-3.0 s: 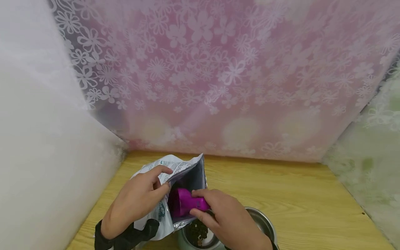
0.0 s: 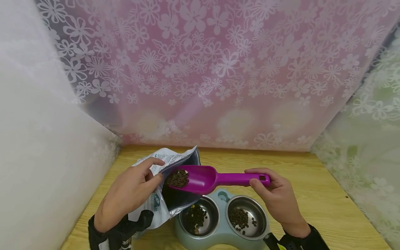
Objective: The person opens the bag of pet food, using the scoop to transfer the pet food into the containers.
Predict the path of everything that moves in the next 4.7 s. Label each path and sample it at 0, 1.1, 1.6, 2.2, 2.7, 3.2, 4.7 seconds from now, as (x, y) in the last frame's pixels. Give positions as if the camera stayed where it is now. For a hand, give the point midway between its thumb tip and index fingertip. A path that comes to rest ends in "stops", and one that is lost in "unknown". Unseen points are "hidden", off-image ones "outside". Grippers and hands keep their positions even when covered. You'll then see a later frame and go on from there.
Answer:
magenta plastic scoop: (214, 179) (302, 209) (297, 214) (267, 183) (242, 181) (236, 186) (230, 186)
teal and white pet food bag: (160, 190) (163, 189) (163, 189) (162, 190) (162, 189) (162, 189) (151, 189)
left hand: (166, 169) (168, 169) (167, 169) (168, 170) (167, 170) (167, 169) (178, 175)
right hand: (253, 177) (343, 206) (326, 218) (290, 192) (253, 186) (250, 198) (179, 202)

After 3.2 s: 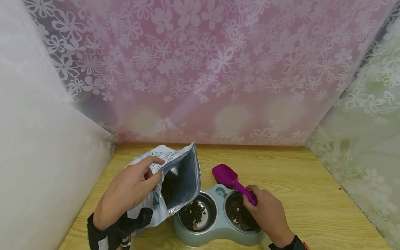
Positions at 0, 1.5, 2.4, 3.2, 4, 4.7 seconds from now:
magenta plastic scoop: (234, 181) (224, 184) stops
teal and white pet food bag: (160, 187) (149, 187) (131, 184) (120, 189) (117, 190) (120, 188)
left hand: (165, 167) (176, 173) (134, 196) (118, 197) (104, 184) (108, 178)
right hand: (247, 193) (177, 199) (142, 185) (121, 190) (116, 174) (118, 170)

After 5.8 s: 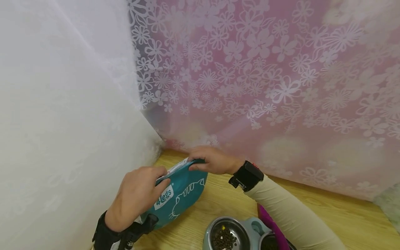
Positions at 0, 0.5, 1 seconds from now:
teal and white pet food bag: (174, 194) (173, 193) (166, 186)
left hand: (171, 181) (161, 188) (148, 172)
right hand: (193, 168) (204, 157) (179, 127)

